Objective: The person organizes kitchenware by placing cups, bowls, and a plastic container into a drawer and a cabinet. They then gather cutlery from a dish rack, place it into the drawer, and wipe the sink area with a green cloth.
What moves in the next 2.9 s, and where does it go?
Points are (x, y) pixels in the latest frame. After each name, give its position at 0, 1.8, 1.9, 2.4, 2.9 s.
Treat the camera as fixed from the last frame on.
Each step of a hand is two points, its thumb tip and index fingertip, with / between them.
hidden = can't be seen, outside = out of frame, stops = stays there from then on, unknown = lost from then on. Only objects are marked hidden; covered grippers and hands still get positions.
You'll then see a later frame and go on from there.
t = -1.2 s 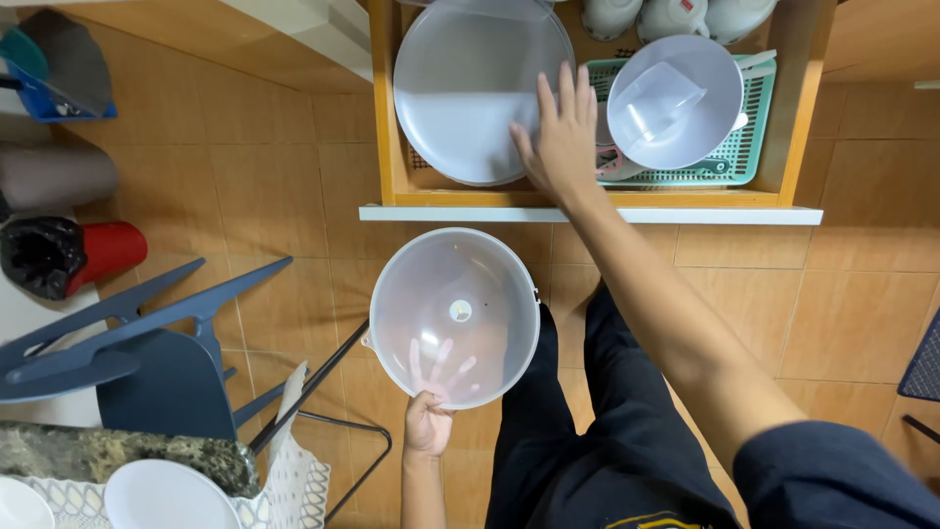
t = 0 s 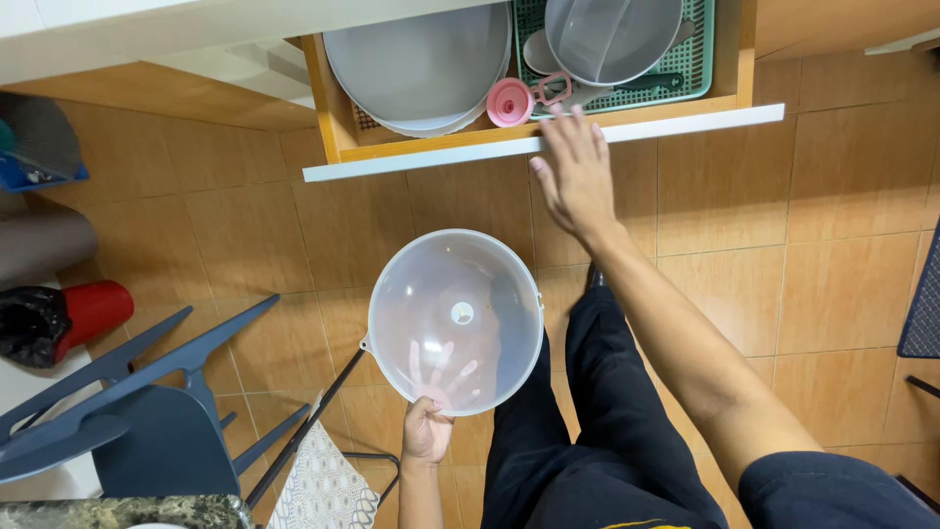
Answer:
large clear plastic bowl: (455, 320) (484, 249) (484, 247) (453, 278) (456, 277)
wooden drawer with pale handle edge: (543, 137) (543, 137) (543, 137) (522, 97) (523, 12)
left hand: (437, 406)/(416, 342) (454, 347)/(427, 271) (459, 345)/(429, 271) (440, 359)/(415, 303) (445, 352)/(424, 305)

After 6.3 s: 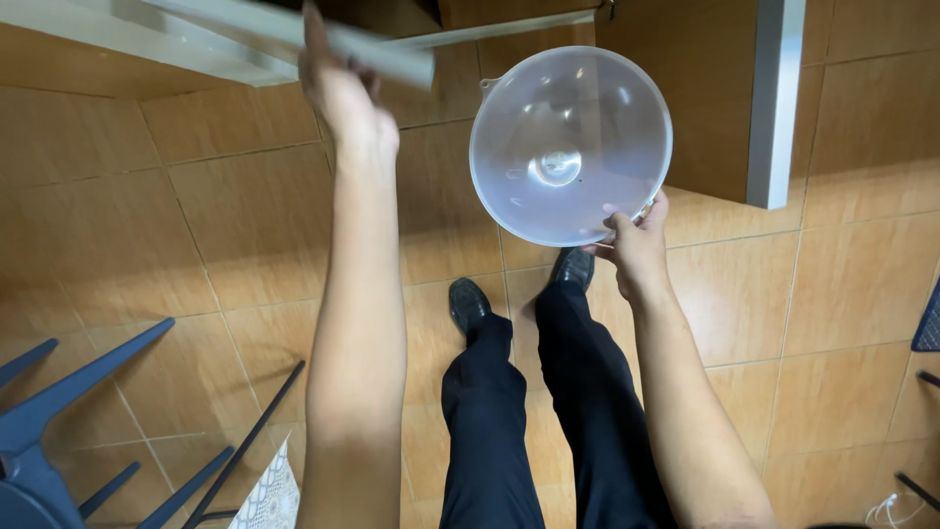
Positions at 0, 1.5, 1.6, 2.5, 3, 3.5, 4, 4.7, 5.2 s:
large clear plastic bowl: (570, 145) (525, 157) (525, 153) (566, 35) (563, 32) (563, 32) hidden hidden hidden
left wooden cabinet door: (301, 37) (245, 200) (245, 200) (245, 200) (245, 200) (323, 192) (344, 105) outside hidden
right wooden cabinet door: (712, 96) (712, 96) (712, 96) (712, 96) (712, 96) (764, 163) (699, 64) outside hidden
left hand: (311, 20)/(330, 29) (465, 207)/(456, 166) (465, 205)/(452, 168) (497, 153)/(479, 130) (246, 375)/(259, 347) (372, 284)/(382, 275) (455, 115)/(467, 109) (510, 505)/(524, 450) unknown

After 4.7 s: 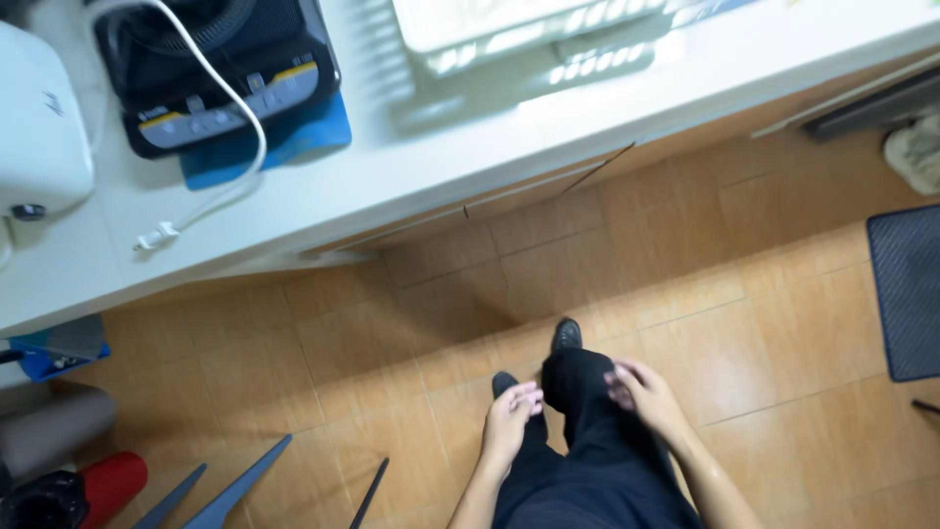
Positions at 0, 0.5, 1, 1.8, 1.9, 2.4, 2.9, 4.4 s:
left hand: (529, 391)/(532, 377) (653, 161)/(651, 143) (580, 58)/(564, 2) outside outside outside outside outside
right hand: (622, 372)/(612, 364) (776, 134)/(761, 109) outside outside outside outside outside outside

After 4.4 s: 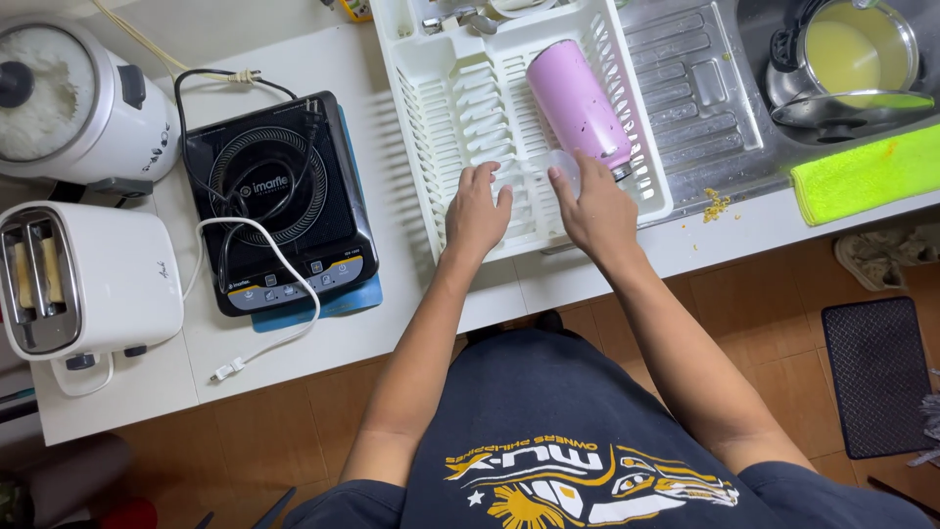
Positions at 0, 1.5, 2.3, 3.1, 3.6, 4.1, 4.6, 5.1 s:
bunch of spoons and forks: hidden outside outside (489, 168) (519, 187) (481, 181) (493, 184) (480, 197)
white curved plastic utensil: hidden hidden hidden hidden (526, 192) (570, 163) (561, 129) (581, 70)
left hand: (507, 188)/(496, 166) (497, 179)/(489, 162) (491, 145)/(492, 138) (480, 145)/(506, 149) (503, 151)/(543, 167) (480, 140)/(482, 176) (500, 149)/(513, 161) (484, 160)/(492, 179)
right hand: (555, 172)/(580, 152) (505, 10)/outside outside (509, 184)/(522, 193) (529, 166)/(523, 183) (579, 136)/(572, 161) (556, 113)/(554, 94) (563, 21)/(570, 20)

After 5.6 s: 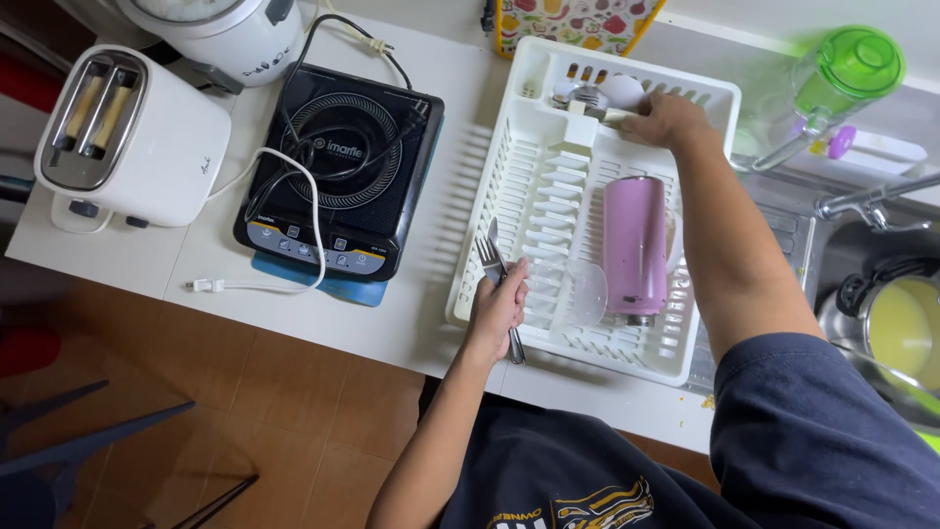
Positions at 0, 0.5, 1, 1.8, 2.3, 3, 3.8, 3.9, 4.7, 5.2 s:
bunch of spoons and forks: (501, 291) (507, 290) (505, 289) (500, 292) (505, 278) (510, 223) (477, 228) (475, 228) (479, 231) (498, 216)
white soup spoon: (621, 91) (621, 91) (621, 91) (621, 91) hidden hidden hidden hidden (590, 84) (490, 186)
left hand: (522, 263)/(524, 279) (531, 263)/(530, 276) (526, 262)/(529, 276) (520, 264)/(523, 276) (529, 253)/(530, 265) (530, 214)/(541, 230) (496, 209)/(493, 228) (494, 209)/(489, 231) (496, 212)/(490, 234) (532, 206)/(538, 203)
right hand: (625, 127)/(643, 115) (654, 108)/(661, 100) (626, 113)/(640, 123) (614, 117)/(619, 132) (635, 116)/(645, 120) (525, 279)/(528, 242) (587, 119)/(608, 105) (588, 116)/(613, 104) (599, 98)/(626, 102) (522, 237)/(522, 231)

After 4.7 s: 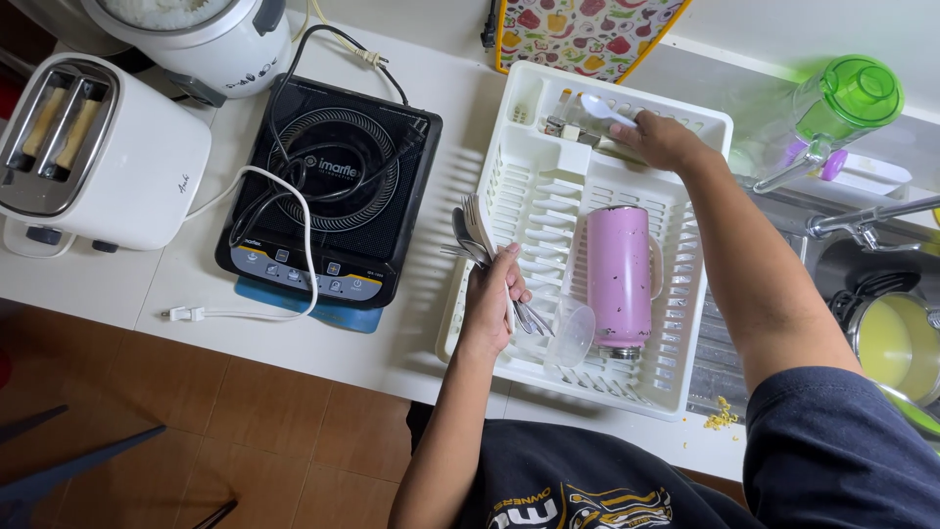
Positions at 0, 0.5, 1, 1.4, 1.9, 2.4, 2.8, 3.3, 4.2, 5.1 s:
wooden drawer with pale handle edge: hidden hidden hidden hidden hidden hidden hidden (451, 405) (409, 496) outside
bunch of spoons and forks: (495, 267) (516, 253) (507, 284) (491, 288) (538, 306) (495, 386) (427, 481) outside (386, 507) (374, 503)
white soup spoon: (604, 110) (509, 221) (483, 241) (462, 246) (530, 266) (496, 361) (427, 456) (367, 528) (396, 488) (384, 485)
can opener with cream handles: (595, 141) (595, 141) (595, 141) (597, 168) outside outside outside outside outside outside
left hand: (514, 248)/(506, 270) (553, 244)/(558, 240) (527, 261)/(515, 278) (516, 266)/(503, 283) (574, 308)/(564, 301) (530, 421)/(546, 399) (464, 515)/(477, 487) outside outside/(418, 522) outside/(402, 516)
right hand: (612, 126)/(637, 129) (540, 274)/(539, 267) (627, 153)/(634, 127) (624, 161)/(635, 142) (616, 329)/(624, 301) (567, 462)/(555, 461) (557, 427)/(554, 412) (528, 402)/(525, 393) (495, 501)/(489, 493) (476, 464)/(484, 456)

